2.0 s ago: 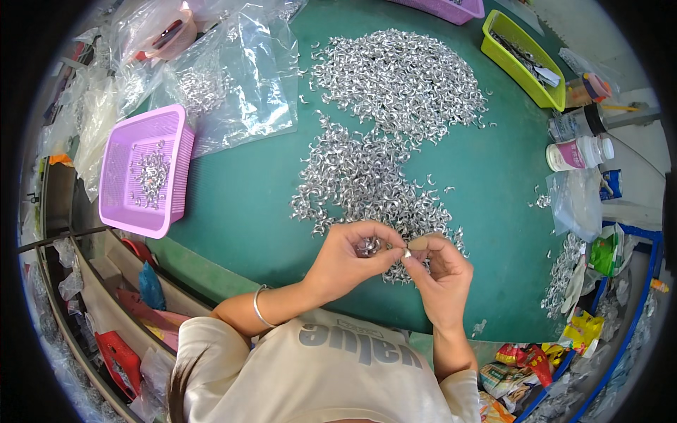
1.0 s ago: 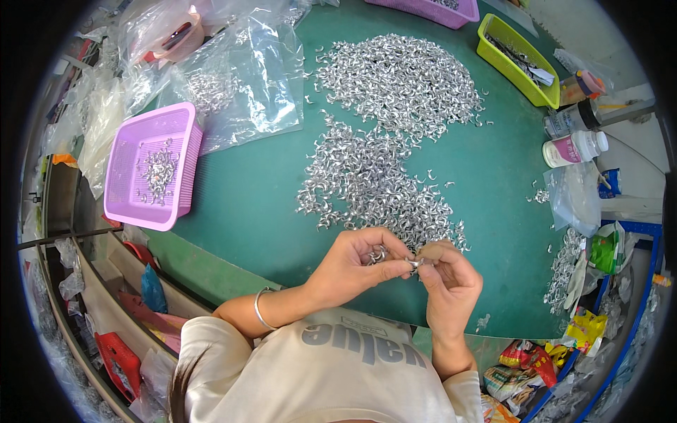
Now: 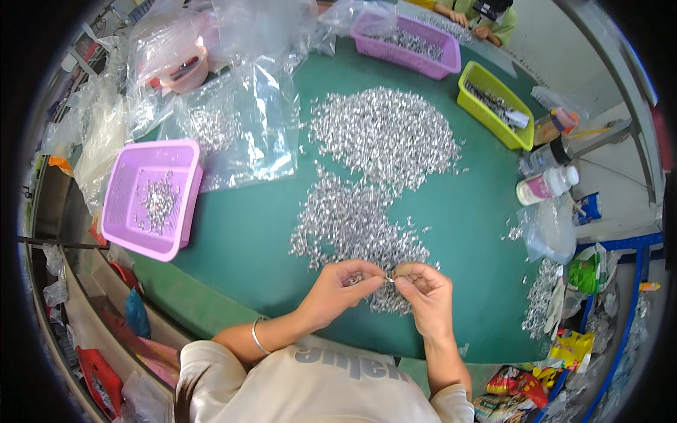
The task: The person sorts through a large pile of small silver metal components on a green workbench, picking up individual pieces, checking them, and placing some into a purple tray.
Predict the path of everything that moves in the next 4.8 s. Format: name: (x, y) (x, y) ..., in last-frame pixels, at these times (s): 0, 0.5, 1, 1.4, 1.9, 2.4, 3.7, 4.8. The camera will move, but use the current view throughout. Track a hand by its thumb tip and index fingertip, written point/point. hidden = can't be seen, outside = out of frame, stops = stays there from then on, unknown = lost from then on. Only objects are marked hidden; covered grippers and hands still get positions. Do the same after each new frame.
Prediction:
handful of small silver metal pieces: (355, 279) hidden hidden hidden hidden (364, 275) (374, 289) (362, 290)
small curved silver metal piece: (389, 279) (421, 141) hidden hidden hidden hidden hidden hidden
left hand: (380, 281)/(384, 277) (347, 247)/(360, 248) (385, 283)/(394, 283) (392, 284)/(401, 287) (394, 279)/(402, 277) (389, 274)/(395, 266) (380, 280)/(386, 285) (393, 293)/(395, 285)
right hand: (396, 279)/(398, 268) (427, 143)/(425, 132) (442, 264)/(449, 256) (437, 242)/(440, 236) (434, 234)/(436, 224) (421, 245)/(420, 237) (439, 241)/(440, 232) (410, 288)/(410, 281)

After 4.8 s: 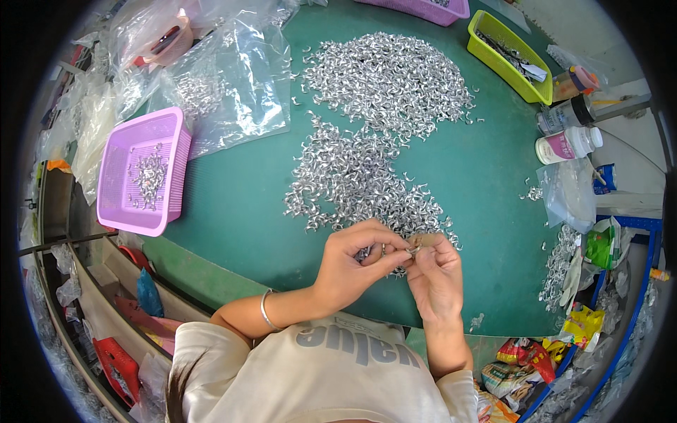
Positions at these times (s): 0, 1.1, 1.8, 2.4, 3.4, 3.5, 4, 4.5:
small curved silver metal piece: hidden (416, 183) (409, 255) (411, 263) (396, 244) (395, 240) (390, 241) hidden
left hand: (400, 257)/(402, 247) (377, 219)/(370, 245) (400, 262)/(401, 252) (396, 271)/(400, 260) (392, 239)/(407, 243) (391, 233)/(406, 242) (386, 236)/(397, 244) (378, 229)/(390, 233)
right hand: (419, 250)/(420, 242) (416, 191)/(412, 187) (408, 256)/(410, 245) (411, 267)/(407, 251) (432, 197)/(434, 192) (430, 199)/(430, 192) (425, 198)/(426, 193) (421, 214)/(423, 208)

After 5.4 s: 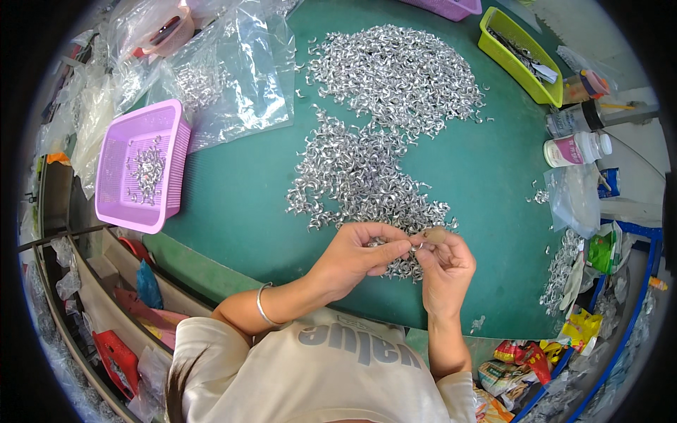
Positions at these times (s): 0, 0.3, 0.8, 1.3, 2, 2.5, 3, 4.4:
handful of small silver metal pieces: (374, 243) hidden hidden hidden (360, 240) hidden hidden (379, 257)
small curved silver metal piece: (416, 246) (415, 252) (415, 262) (416, 267) (410, 245) hidden hidden hidden
left hand: (404, 243)/(411, 242) (397, 244)/(408, 252) (398, 252)/(407, 263) (397, 256)/(411, 268) (399, 243)/(400, 239) (451, 16)/(450, 19) (376, 204)/(390, 201) (412, 266)/(413, 265)
right hand: (417, 249)/(425, 233) (416, 259)/(422, 240) (413, 266)/(418, 251) (407, 271)/(415, 255) (416, 255)/(421, 240) (417, 233)/(431, 209) (432, 227)/(434, 221) (418, 270)/(423, 256)

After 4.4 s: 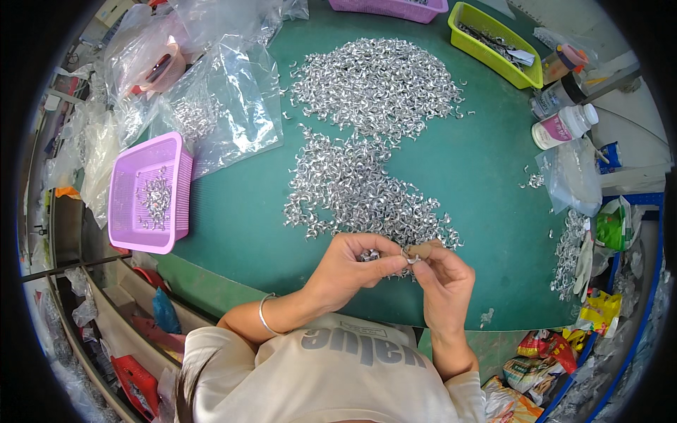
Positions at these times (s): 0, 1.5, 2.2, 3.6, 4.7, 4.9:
handful of small silver metal pieces: (368, 256) (363, 263) (361, 263) (366, 264) (363, 242) (366, 247)
small curved silver metal piece: hidden hidden hidden hidden (409, 222) (405, 241)
left hand: (400, 261)/(403, 261) (400, 276)/(398, 267) (377, 240)/(387, 251) (401, 265)/(406, 254) (393, 239)/(398, 222) (398, 249)/(403, 230)
right hand: (410, 265)/(412, 250) (413, 274)/(411, 260) (448, 207)/(447, 201) (417, 265)/(414, 252) (412, 225)/(412, 207) (410, 246)/(417, 221)

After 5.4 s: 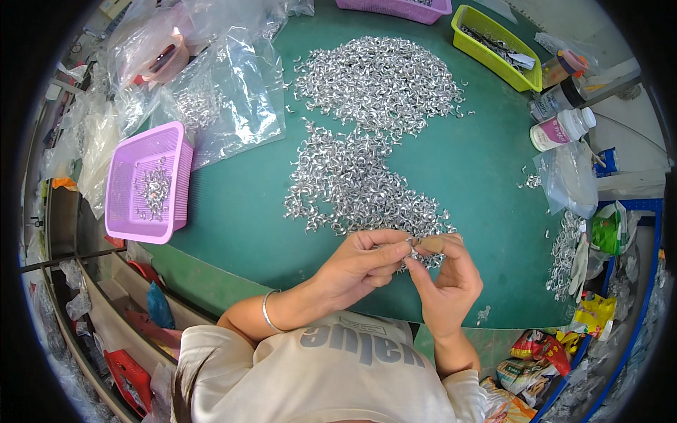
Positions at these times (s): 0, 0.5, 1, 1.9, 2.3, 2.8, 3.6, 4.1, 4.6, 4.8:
handful of small silver metal pieces: hidden hidden hidden (365, 245) (365, 246) (364, 247) (360, 257) (364, 255) hidden hidden
small curved silver metal piece: (410, 250) (523, 187) hidden hidden hidden hidden hidden hidden hidden hidden
left hand: (401, 244)/(415, 241) (384, 226)/(391, 222) (376, 219)/(390, 219) (399, 247)/(397, 227) (399, 247)/(398, 228) (397, 247)/(396, 240) (371, 248)/(376, 255) (378, 233)/(393, 240) (375, 248)/(387, 259) (364, 249)/(375, 261)
right hand: (406, 260)/(422, 245) (525, 192)/(528, 189) (410, 187)/(409, 174) (411, 249)/(405, 234) (412, 246)/(408, 229) (410, 245)/(401, 236) (386, 242)/(385, 220) (423, 190)/(425, 187) (396, 214)/(398, 203) (400, 235)/(403, 223)

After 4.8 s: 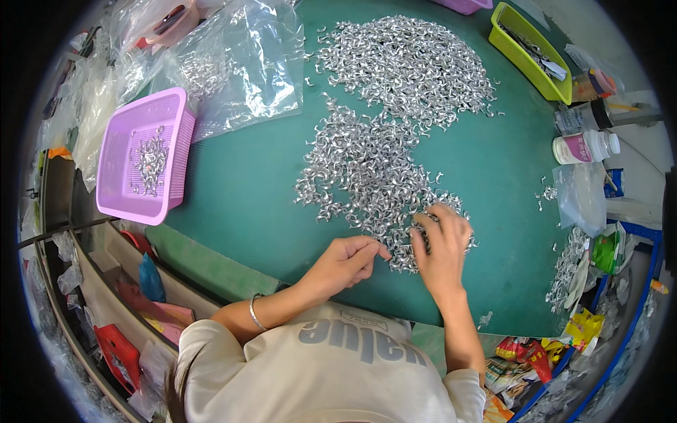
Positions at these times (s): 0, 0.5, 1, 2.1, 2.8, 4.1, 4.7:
handful of small silver metal pieces: hidden hidden hidden (343, 268) (368, 261) (359, 264) (355, 260)
small curved silver metal piece: hidden hidden hidden (467, 213) (416, 265) (413, 270) hidden
left hand: (377, 246)/(387, 259) (369, 260)/(382, 263) (367, 265)/(382, 270) (368, 263)/(383, 266) (404, 268)/(409, 258) (399, 270)/(406, 262) (163, 138)/(164, 137)
right hand: (415, 233)/(420, 220) (414, 224)/(426, 217) (439, 223)/(443, 215) (473, 219)/(474, 215) (419, 268)/(424, 263) (402, 260)/(409, 242) (402, 247)/(402, 243)

